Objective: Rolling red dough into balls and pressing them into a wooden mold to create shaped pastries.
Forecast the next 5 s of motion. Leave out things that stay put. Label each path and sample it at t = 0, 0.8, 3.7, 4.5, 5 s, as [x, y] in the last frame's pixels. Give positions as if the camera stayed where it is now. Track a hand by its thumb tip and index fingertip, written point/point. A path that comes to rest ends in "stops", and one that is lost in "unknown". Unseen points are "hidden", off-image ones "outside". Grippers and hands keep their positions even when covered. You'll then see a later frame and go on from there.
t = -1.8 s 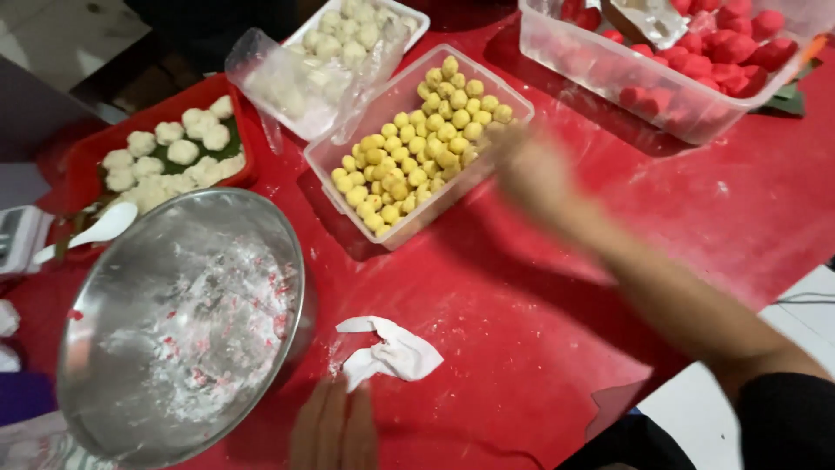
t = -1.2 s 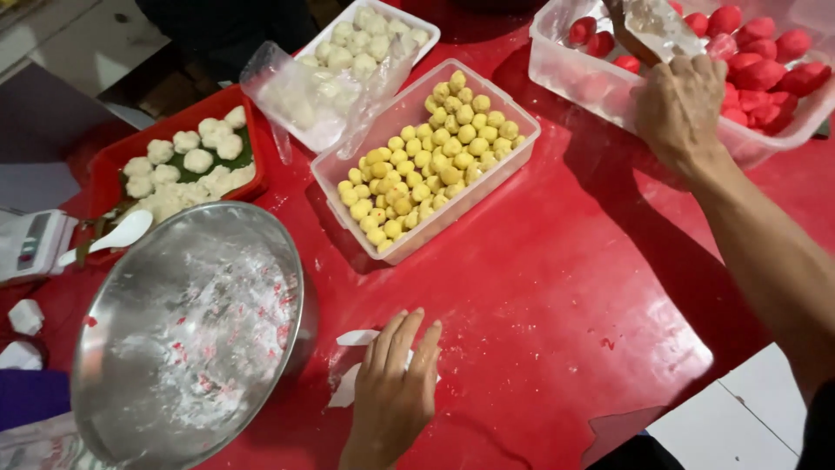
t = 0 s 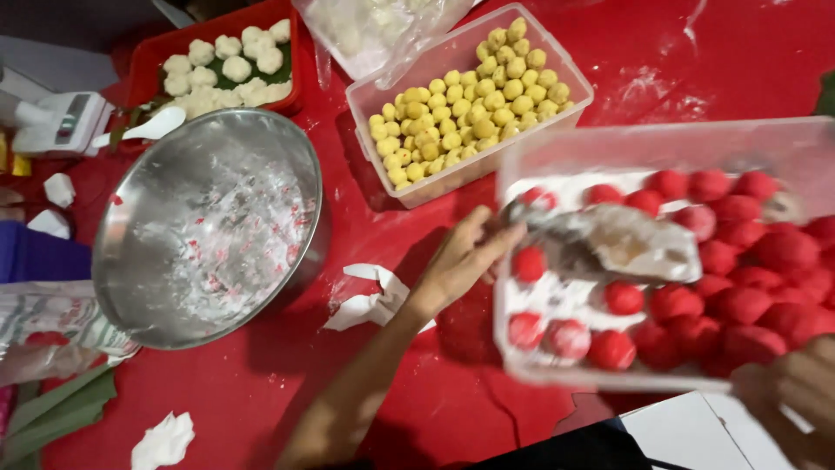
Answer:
clear plastic tub of red dough balls: [665, 255] [558, 293] [550, 278] [543, 276] [528, 236]
clear plastic tub of yellow balls: [470, 107] [471, 110] [683, 117] stops
left hand: [519, 230]/[507, 241] [395, 296]/[393, 293] [379, 282]/[373, 276] [376, 279]/[371, 275] [368, 252]/[358, 244]
right hand: [738, 385]/[741, 388] [569, 66]/[599, 73] [732, 133]/[761, 112] [702, 181]/[738, 181] [717, 219]/[712, 206]

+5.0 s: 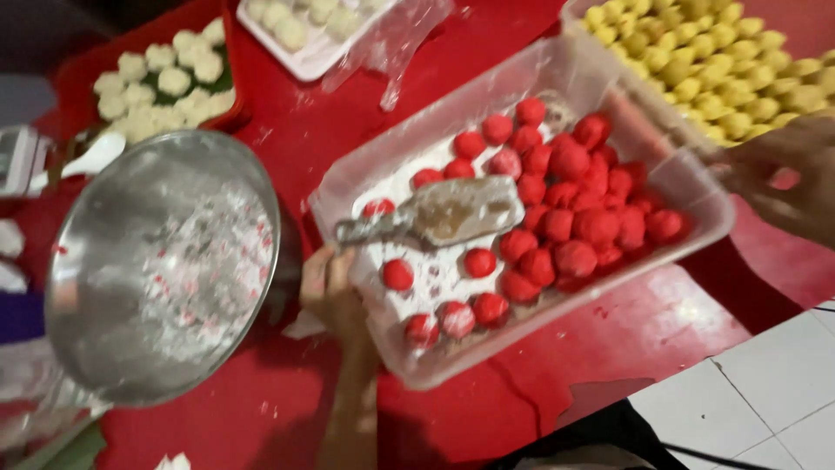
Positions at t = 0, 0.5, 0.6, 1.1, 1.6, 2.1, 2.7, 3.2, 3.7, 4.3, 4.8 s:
clear plastic tub of red dough balls: [515, 215] [516, 189] stops
wooden pastry mold: [441, 214] [441, 214] [441, 214] [381, 181] [343, 196] [288, 220] [296, 218] [306, 217] [320, 212] [329, 206] [331, 226]
flour-dusted red dough ball: [378, 209] [378, 209] [378, 209] [378, 209] [378, 209] [378, 209] [447, 198] [449, 213] [451, 227] [446, 227] [439, 232]
left hand: [346, 257]/[335, 249] [342, 261]/[317, 243] [348, 313]/[350, 287] [361, 363]/[361, 349] [305, 221]/[427, 229] [318, 245]/[344, 236] [323, 254]/[336, 237] [334, 260]/[338, 251] [350, 260]/[349, 249] [353, 253]/[361, 238] [374, 262]/[368, 243]
right hand: [714, 172]/[707, 159] [591, 126]/[570, 108] [495, 178]/[468, 150] [385, 184]/[383, 186] [320, 258]/[385, 276] [425, 193]/[434, 201] [456, 212]/[435, 195] [454, 215]/[432, 209] [464, 230]/[437, 222] [450, 228]/[440, 220] [435, 225]/[426, 214]

